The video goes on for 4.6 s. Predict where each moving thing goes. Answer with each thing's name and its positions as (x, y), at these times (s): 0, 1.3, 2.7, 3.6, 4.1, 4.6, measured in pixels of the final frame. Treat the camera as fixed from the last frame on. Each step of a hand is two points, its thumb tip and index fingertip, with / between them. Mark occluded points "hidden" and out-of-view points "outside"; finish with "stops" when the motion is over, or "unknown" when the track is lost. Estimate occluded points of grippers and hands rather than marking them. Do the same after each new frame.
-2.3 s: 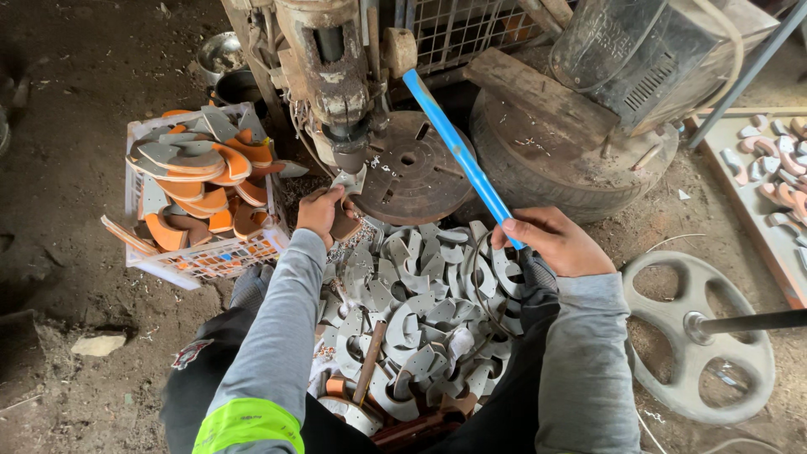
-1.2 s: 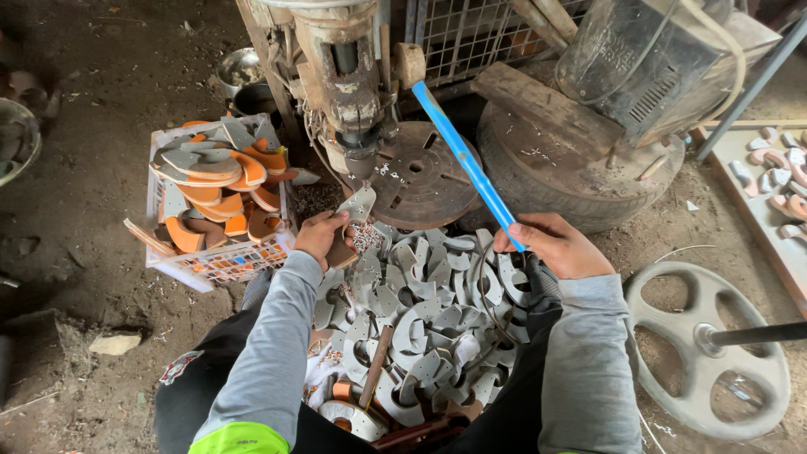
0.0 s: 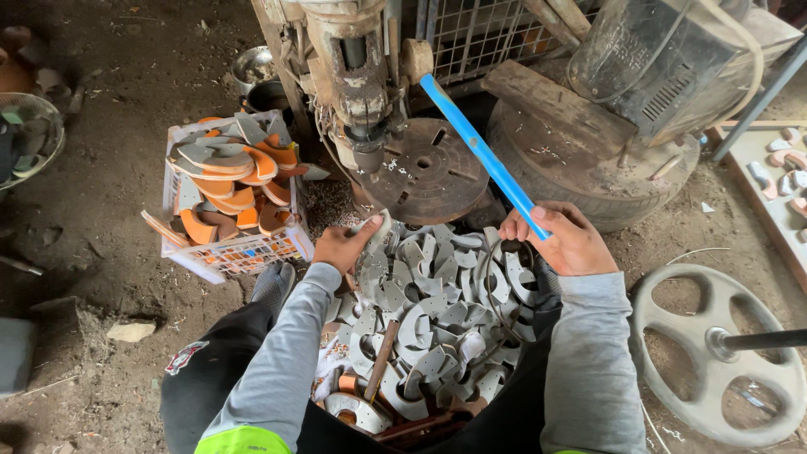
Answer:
curved grey and brown piece: hidden (327, 334) (386, 262) (388, 219) (370, 214) (362, 198)
right hand: (539, 211)/(525, 234) (555, 207)/(538, 226) (547, 215)/(532, 239) (545, 211)/(527, 235) (545, 210)/(524, 236) (521, 221)/(506, 239)

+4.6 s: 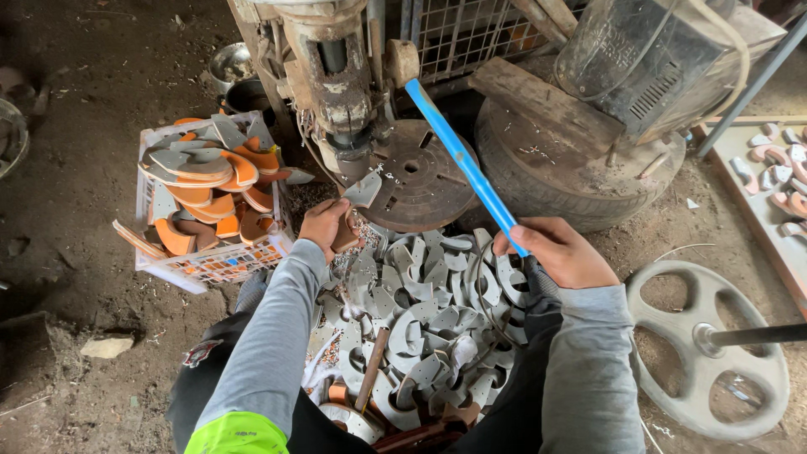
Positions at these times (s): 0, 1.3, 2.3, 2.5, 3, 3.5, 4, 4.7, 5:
blue drill press lever: (467, 168) (463, 168) (480, 163) (479, 165) (481, 163) (476, 162) (435, 142) (410, 143) (450, 154)
curved grey and brown piece: (354, 207) (344, 221) (353, 258) (355, 262) (369, 263) (374, 267) (435, 363) hidden hidden
left hand: (346, 202)/(352, 206) (333, 218)/(338, 222) (342, 234)/(344, 254) (362, 240)/(340, 263) (372, 247)/(357, 269) (374, 260)/(370, 270) (404, 352)/(420, 339) outside (343, 301)/(342, 302)
right hand: (517, 231)/(502, 249) (514, 237)/(497, 252) (541, 225)/(523, 245) (540, 224)/(522, 244) (539, 223)/(521, 243) (535, 223)/(518, 241) (487, 211)/(468, 216) (461, 212)/(439, 214) (512, 213)/(492, 221)

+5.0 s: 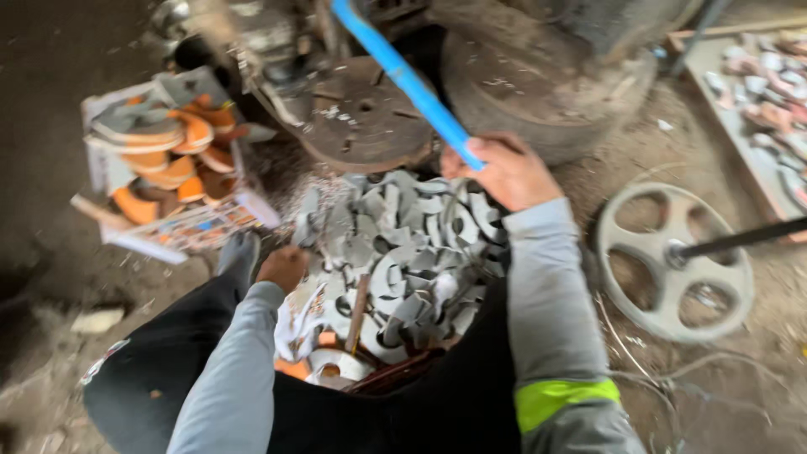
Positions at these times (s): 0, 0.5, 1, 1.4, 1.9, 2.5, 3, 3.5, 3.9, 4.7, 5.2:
blue drill press lever: (407, 82) (441, 79) (446, 83) (446, 81) (443, 84) (445, 83) (443, 82) (441, 91) (430, 100) (420, 102) (429, 106)
curved grey and orange piece: (328, 338) (338, 308) (348, 276) (357, 249) (393, 235) (348, 194) (334, 155) (321, 145) stops
left hand: (318, 253)/(319, 255) (263, 248)/(252, 252) (330, 277)/(322, 272) (329, 256)/(325, 248) (385, 239)/(389, 249) (355, 212)/(353, 215) (334, 175)/(321, 159) (321, 168)/(310, 142) (322, 166)/(310, 140) (320, 166)/(313, 145) (314, 167)/(312, 144)
right hand: (477, 144)/(457, 155) (514, 139)/(489, 161) (517, 141)/(492, 168) (514, 140)/(491, 167) (514, 145)/(490, 171) (518, 141)/(490, 168) (520, 139)/(492, 167) (513, 150)/(488, 177) (487, 164)/(469, 182) (462, 174)/(456, 186) (471, 176)/(462, 187)

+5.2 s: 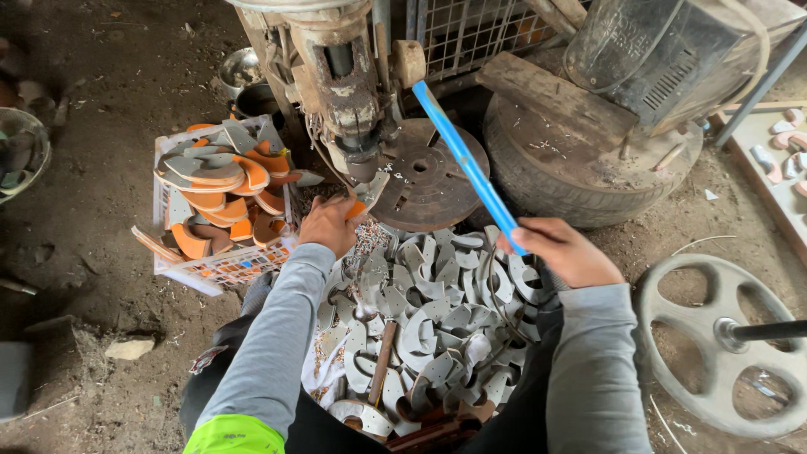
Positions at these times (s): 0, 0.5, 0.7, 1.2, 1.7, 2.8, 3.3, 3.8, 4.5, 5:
blue drill press lever: (469, 168) (482, 162) (456, 164) (479, 165) (486, 164) (481, 167) (485, 165) (473, 163) (494, 163) (487, 162)
curved grey and orange piece: (364, 201) (365, 197) (367, 198) (368, 197) (367, 199) (360, 210) (359, 209) (358, 208) (380, 231) (362, 207)
left hand: (355, 217)/(354, 196) (355, 218)/(354, 198) (357, 218)/(354, 197) (362, 217)/(357, 199) (356, 222)/(354, 202) (351, 234)/(346, 215) (351, 233)/(348, 215) (349, 231)/(346, 214) (373, 221)/(382, 226) (353, 201)/(359, 208)
right hand: (509, 234)/(499, 244) (533, 232)/(515, 235) (491, 230)/(489, 236) (530, 237)/(522, 245) (549, 231)/(538, 243) (526, 234)/(518, 247) (535, 234)/(524, 237) (512, 233)/(507, 236) (558, 219)/(546, 243) (548, 221)/(536, 242)

